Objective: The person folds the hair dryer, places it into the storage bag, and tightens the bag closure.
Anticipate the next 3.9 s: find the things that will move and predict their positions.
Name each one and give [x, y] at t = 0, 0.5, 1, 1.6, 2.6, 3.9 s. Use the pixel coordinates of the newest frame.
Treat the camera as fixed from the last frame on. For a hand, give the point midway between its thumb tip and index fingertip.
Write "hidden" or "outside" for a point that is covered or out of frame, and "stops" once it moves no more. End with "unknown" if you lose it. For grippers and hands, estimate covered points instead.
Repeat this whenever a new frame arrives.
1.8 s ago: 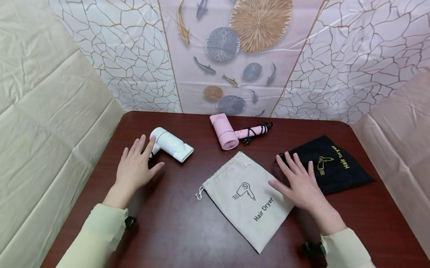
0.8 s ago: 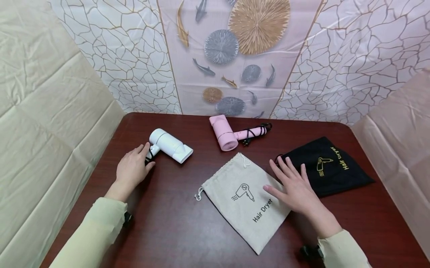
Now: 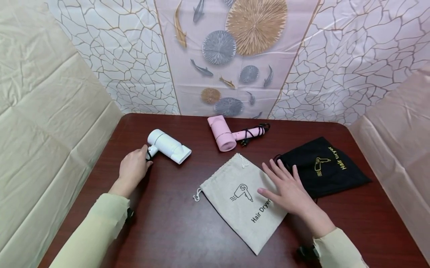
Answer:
white hair dryer: [164, 144] [165, 146] [167, 148] [175, 152] [184, 160] [180, 163]
left hand: [153, 155] [154, 154] [155, 154] [162, 158] [171, 158] [168, 148]

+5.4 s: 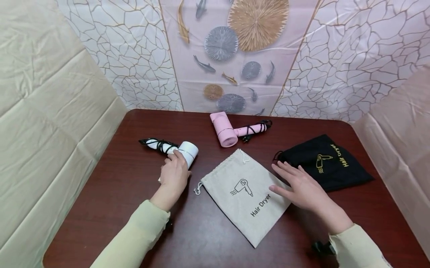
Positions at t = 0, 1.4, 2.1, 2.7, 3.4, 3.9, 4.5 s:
white hair dryer: [183, 155] [179, 159] [182, 160] [199, 163] [212, 167] [219, 170] [220, 172]
left hand: [187, 160] [181, 163] [185, 162] [201, 163] [211, 168] [217, 168] [218, 168]

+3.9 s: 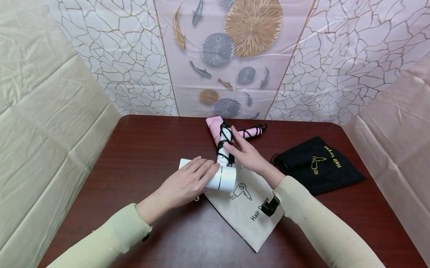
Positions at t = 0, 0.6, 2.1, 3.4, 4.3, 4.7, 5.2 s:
white hair dryer: [218, 175] [219, 177] [224, 184] [219, 184] [189, 166] [185, 163] [181, 161]
left hand: [216, 172] [217, 172] [223, 180] [216, 182] [195, 170] [192, 167] [189, 165]
right hand: [232, 135] [225, 133] [217, 142] [210, 153] [238, 165] [238, 172] [236, 179]

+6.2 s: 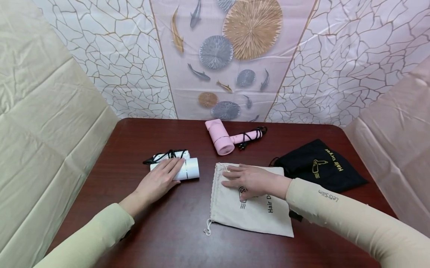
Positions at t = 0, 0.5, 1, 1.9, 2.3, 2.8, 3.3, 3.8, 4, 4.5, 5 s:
beige drawstring bag: [250, 199] [250, 197] [250, 197] [250, 196] [252, 197] [250, 195] [251, 184] [251, 187] [250, 187] [246, 187] [246, 186]
left hand: [186, 170] [188, 171] [184, 169] [190, 186] [192, 189] [191, 186] [187, 182] [186, 176] [187, 176] [187, 174] [188, 170]
right hand: [235, 190] [235, 186] [231, 189] [222, 193] [230, 193] [237, 175] [249, 163] [250, 174] [247, 175] [242, 177] [241, 173]

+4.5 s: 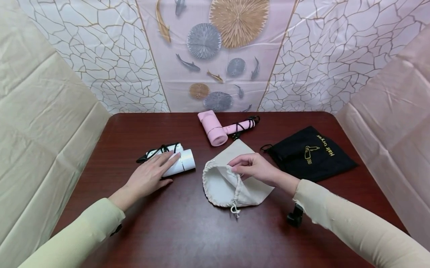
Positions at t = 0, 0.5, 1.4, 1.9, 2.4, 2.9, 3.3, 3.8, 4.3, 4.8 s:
white hair dryer: [171, 159] [173, 158] [182, 177] [193, 186] [197, 186] [193, 182] [194, 183] [198, 182] [203, 180] [202, 181]
left hand: [181, 167] [181, 163] [188, 183] [199, 193] [202, 193] [200, 188] [201, 188] [204, 186] [211, 185] [210, 188]
right hand: [235, 168] [235, 163] [230, 159] [230, 159] [226, 165] [224, 173] [226, 177] [226, 174] stops

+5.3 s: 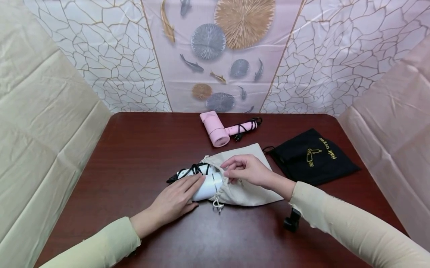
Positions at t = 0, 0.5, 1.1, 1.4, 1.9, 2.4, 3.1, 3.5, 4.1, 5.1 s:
white hair dryer: [204, 182] [206, 181] [215, 182] [216, 182] [217, 182] [216, 183] [216, 183] [217, 182] [220, 182] [221, 182]
left hand: [206, 190] [210, 187] [221, 186] [223, 185] [223, 186] [216, 190] [212, 187] [215, 187] [222, 185] [214, 170]

